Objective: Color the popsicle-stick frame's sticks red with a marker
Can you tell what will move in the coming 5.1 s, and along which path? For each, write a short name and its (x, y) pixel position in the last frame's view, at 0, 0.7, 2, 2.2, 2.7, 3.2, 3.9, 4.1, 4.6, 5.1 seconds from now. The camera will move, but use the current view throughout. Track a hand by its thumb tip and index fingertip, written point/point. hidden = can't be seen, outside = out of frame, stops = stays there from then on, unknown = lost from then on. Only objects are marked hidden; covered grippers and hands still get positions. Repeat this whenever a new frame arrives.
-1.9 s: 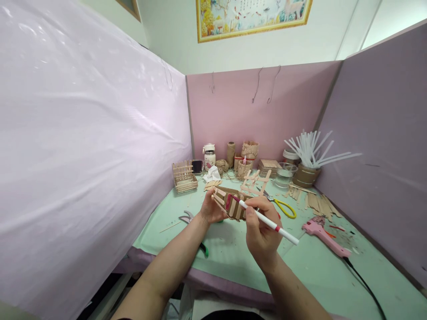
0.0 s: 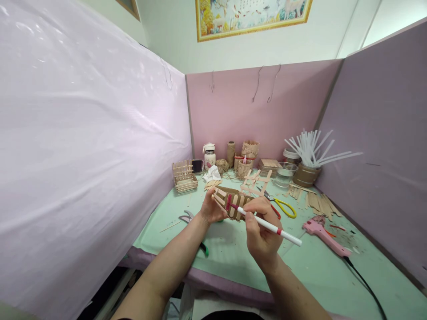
popsicle-stick frame with cardboard sides: (234, 203) (234, 203) (234, 202) (234, 202) (234, 203) (234, 203) (234, 202) (234, 202) (234, 202) (246, 201)
white marker with red tip: (268, 226) (269, 226) (266, 221) (266, 221) (266, 220) (267, 222) (268, 223) (268, 223) (279, 227) (306, 226)
left hand: (215, 188)/(235, 194) (215, 188)/(235, 194) (216, 188)/(236, 193) (216, 188)/(236, 193) (216, 188)/(235, 192) (216, 188)/(236, 193) (216, 187)/(235, 192) (216, 188)/(236, 193) (216, 187)/(235, 192) (226, 198)/(237, 192)
right hand: (248, 210)/(244, 214) (249, 209)/(244, 213) (248, 207)/(244, 208) (248, 207)/(243, 207) (249, 207)/(244, 207) (249, 207)/(244, 208) (250, 208)/(245, 210) (250, 208)/(245, 210) (260, 210)/(255, 210) (296, 210)/(292, 205)

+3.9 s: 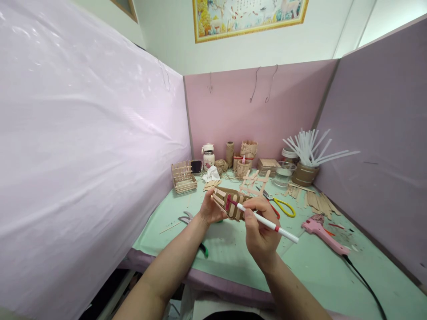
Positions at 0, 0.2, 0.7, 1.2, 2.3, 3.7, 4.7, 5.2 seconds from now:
popsicle-stick frame with cardboard sides: (233, 203) (233, 203) (233, 202) (249, 201) (251, 197) (251, 204) (245, 207) (243, 206)
white marker with red tip: (266, 222) (267, 222) (278, 226) (304, 225) (278, 217) (300, 223) (290, 221) (289, 223)
left hand: (216, 188)/(234, 193) (215, 188)/(235, 193) (215, 187)/(234, 192) (225, 198)/(236, 192) (228, 199)/(237, 187) (245, 219)/(237, 200) (232, 219)/(227, 205) (232, 214)/(226, 201)
right hand: (248, 208)/(243, 210) (248, 208)/(244, 210) (259, 210)/(253, 210) (295, 209)/(290, 205) (253, 220)/(270, 200) (285, 212)/(290, 208) (278, 211)/(280, 207) (277, 210)/(278, 208)

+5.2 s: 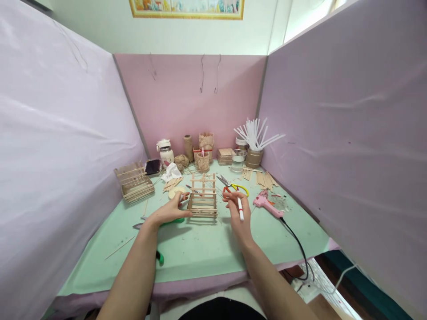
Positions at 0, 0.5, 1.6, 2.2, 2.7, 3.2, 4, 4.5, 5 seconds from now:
white marker with red tip: (240, 207) (235, 208) (213, 202) (211, 199) (236, 226) (237, 212) (237, 197) (225, 191) (227, 195)
small white marker cap: hidden hidden hidden hidden (211, 243) (210, 254) (188, 228) (180, 217) (177, 216)
left hand: (192, 213)/(186, 200) (189, 193)/(191, 194) (197, 202)/(201, 200) (196, 214)/(198, 213) (214, 245)/(216, 247) (213, 248)/(204, 272) (189, 224)/(190, 245) (187, 216)/(181, 207) (187, 211)/(182, 219)
right hand: (230, 199)/(231, 196) (229, 200)/(221, 197) (202, 200)/(203, 203) (207, 210)/(202, 201) (230, 223)/(225, 228) unknown

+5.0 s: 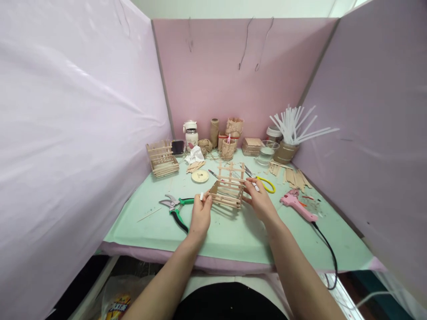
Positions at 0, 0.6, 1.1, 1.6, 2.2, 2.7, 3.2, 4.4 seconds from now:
popsicle-stick frame with cardboard sides: (227, 191) (235, 195) (228, 197) (235, 198) (235, 202) stops
white marker with red tip: (255, 186) (266, 197) (260, 200) (284, 212) (264, 212) stops
left hand: (212, 194)/(205, 200) (210, 182)/(217, 181) (208, 184)/(221, 185) (217, 184)/(230, 186) (217, 187)/(234, 189) stops
right hand: (244, 179)/(246, 180) (253, 188)/(254, 182) (246, 194)/(249, 185) (277, 206)/(263, 200) (256, 205)/(252, 207) (256, 207)/(252, 211) (258, 204)/(253, 206) (255, 206)/(252, 213)

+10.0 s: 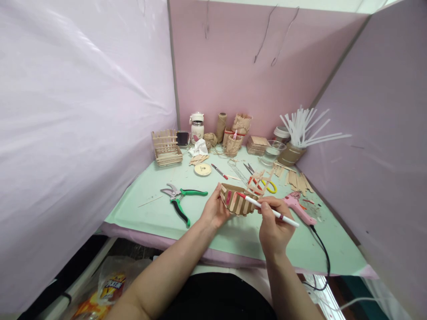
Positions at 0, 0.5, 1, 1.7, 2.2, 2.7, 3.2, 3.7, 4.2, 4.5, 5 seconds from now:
white marker with red tip: (269, 211) (268, 211) (267, 211) (267, 212) (266, 214) (265, 215) (264, 218) stops
right hand: (263, 201)/(259, 205) (262, 202)/(258, 205) (262, 202)/(257, 205) (261, 202)/(257, 207) (260, 205)/(255, 210) (259, 206)/(255, 212) (258, 210)/(254, 216) stops

